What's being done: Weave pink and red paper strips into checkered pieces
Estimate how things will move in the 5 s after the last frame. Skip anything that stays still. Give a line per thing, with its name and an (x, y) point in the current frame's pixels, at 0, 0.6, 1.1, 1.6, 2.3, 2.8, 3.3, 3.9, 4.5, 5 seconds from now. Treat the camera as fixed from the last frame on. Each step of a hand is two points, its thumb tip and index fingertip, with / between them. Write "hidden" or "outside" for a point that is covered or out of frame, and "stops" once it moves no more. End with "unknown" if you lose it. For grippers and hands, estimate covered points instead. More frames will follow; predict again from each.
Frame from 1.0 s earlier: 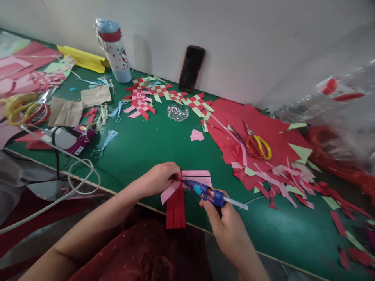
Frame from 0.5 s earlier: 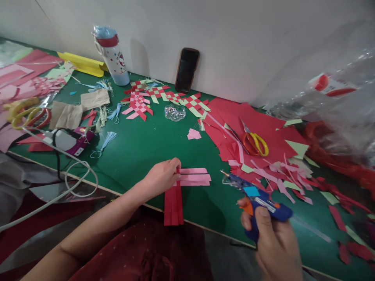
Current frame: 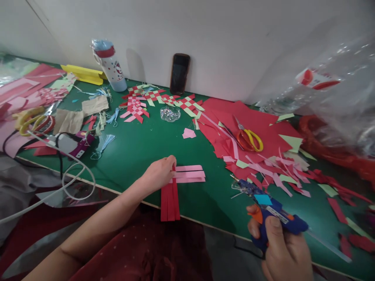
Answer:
blue hot glue gun: (272, 212) (279, 223) (285, 222) (303, 224) (233, 195) stops
pink and red woven paper strips: (174, 182) (175, 177) (179, 177) (176, 177) (169, 192) (167, 191) (167, 192) (167, 192) (165, 199) (174, 180)
left hand: (171, 171)/(174, 169) (165, 162)/(171, 165) (174, 191)/(181, 174) (162, 195)/(170, 175) (153, 205)/(161, 190) (147, 203)/(155, 189) (146, 210)/(156, 205) (146, 209)/(153, 200) (151, 206)/(158, 190) (152, 187)/(157, 170)
right hand: (270, 213)/(259, 211) (280, 225)/(264, 221) (283, 222)/(270, 220) (277, 226)/(305, 215) (230, 205)/(239, 184) (180, 218)/(170, 204) (180, 217)/(170, 205) (182, 220)/(171, 208) (190, 222)/(176, 213) (194, 172)/(192, 165)

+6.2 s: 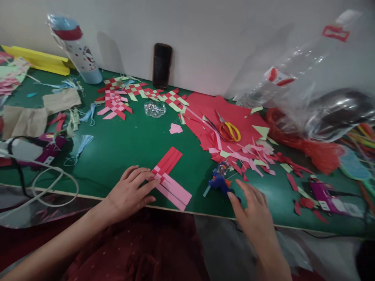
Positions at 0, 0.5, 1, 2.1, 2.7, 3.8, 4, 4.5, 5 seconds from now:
blue hot glue gun: (221, 180) (222, 179) (241, 202) (205, 193) (205, 186) (186, 181) (187, 181) (185, 181) (220, 167)
left hand: (152, 192)/(159, 182) (147, 189)/(153, 180) (153, 179)/(156, 177) (162, 173)/(163, 171) (161, 170)/(162, 174) (158, 175)/(162, 178) (157, 175)/(163, 178) (156, 176)/(163, 178) (159, 174)/(162, 177)
right hand: (231, 194)/(235, 180) (224, 191)/(227, 177) (228, 207)/(224, 213) (199, 204)/(196, 212) (202, 192)/(193, 193) (185, 188)/(183, 188) (186, 188)/(183, 189) (185, 189)/(182, 187) (215, 174)/(208, 179)

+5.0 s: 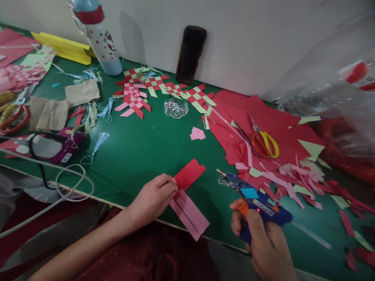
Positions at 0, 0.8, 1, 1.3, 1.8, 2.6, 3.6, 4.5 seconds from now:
blue hot glue gun: (258, 203) (357, 268) outside outside (333, 270) (297, 254) (274, 244) (244, 196)
left hand: (175, 190)/(177, 193) (174, 191)/(177, 189) (166, 185)/(174, 185) (155, 196)/(173, 192) (166, 202)/(174, 194) (159, 176)/(171, 173) (165, 202)/(174, 188) (164, 201)/(172, 188)
right hand: (248, 207)/(234, 207) (352, 265)/(306, 244) outside/(366, 277) outside/(348, 273) (313, 262)/(287, 245) (281, 250)/(261, 239) (260, 244)/(242, 234) (214, 220)/(211, 200)

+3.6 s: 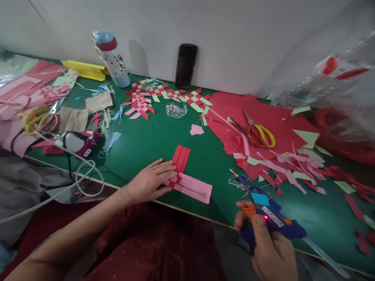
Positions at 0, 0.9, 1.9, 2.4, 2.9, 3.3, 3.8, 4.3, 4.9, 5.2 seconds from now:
blue hot glue gun: (267, 212) (241, 179) stops
pink and red woven paper strips: (181, 177) (182, 175) (179, 173) (179, 177) (179, 177) (179, 177) (179, 177) (181, 175) (174, 176) (171, 172)
left hand: (170, 187)/(177, 175) (169, 187)/(176, 175) (160, 179)/(167, 175) (165, 175)/(175, 169) (164, 176)/(175, 171) (165, 177)/(175, 170) (165, 177)/(175, 171) (172, 197)/(179, 185) (161, 187)/(169, 177) (182, 229)/(186, 194)
right hand: (254, 213)/(241, 210) (214, 198)/(210, 180) (180, 205)/(179, 187) (178, 157)/(177, 144) (176, 155)/(174, 144) (177, 158)/(177, 141) (179, 161)/(178, 145) (189, 162)/(185, 146) (187, 198)/(179, 185) (190, 183)/(181, 170)

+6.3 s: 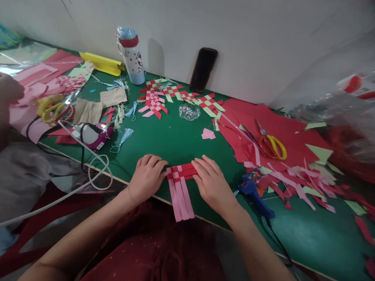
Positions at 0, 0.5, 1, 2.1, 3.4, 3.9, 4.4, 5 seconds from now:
pink and red woven paper strips: (182, 178) (182, 178) (185, 178) (184, 180) (181, 167) (183, 168) (183, 168) (185, 170)
left hand: (165, 171)/(167, 165) (169, 171)/(169, 169) (175, 171)/(171, 170) (177, 170)/(176, 167) (177, 157)/(172, 154) (178, 158)/(174, 155) (178, 158)/(174, 154) (182, 161)/(178, 158)
right hand: (196, 174)/(191, 163) (189, 169)/(184, 161) (219, 167)/(226, 152) (203, 169)/(210, 156) (193, 181)/(192, 184) (190, 173)/(188, 180) (186, 176)/(188, 181) (189, 169)/(187, 163)

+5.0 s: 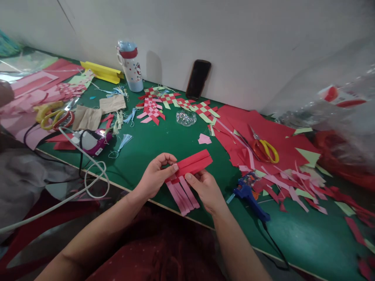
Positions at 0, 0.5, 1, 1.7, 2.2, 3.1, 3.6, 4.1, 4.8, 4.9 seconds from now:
pink and red woven paper strips: (182, 175) (185, 170) (185, 170) (186, 181) (177, 173) (173, 173) (172, 172) (176, 168) (176, 178) (176, 178)
left hand: (179, 165)/(176, 163) (187, 178)/(174, 153) (186, 175)/(172, 151) (187, 172)/(182, 176) (171, 162)/(172, 162) (158, 202)/(166, 183) (158, 207)/(166, 184) (173, 205)/(178, 175) stops
right hand: (186, 173)/(184, 167) (194, 165)/(190, 163) (194, 167)/(191, 165) (192, 168)/(189, 170) (200, 169)/(206, 158) (181, 197)/(176, 187) (173, 203)/(168, 190) (175, 183)/(174, 169) (172, 168)/(170, 158) (177, 162)/(176, 152)

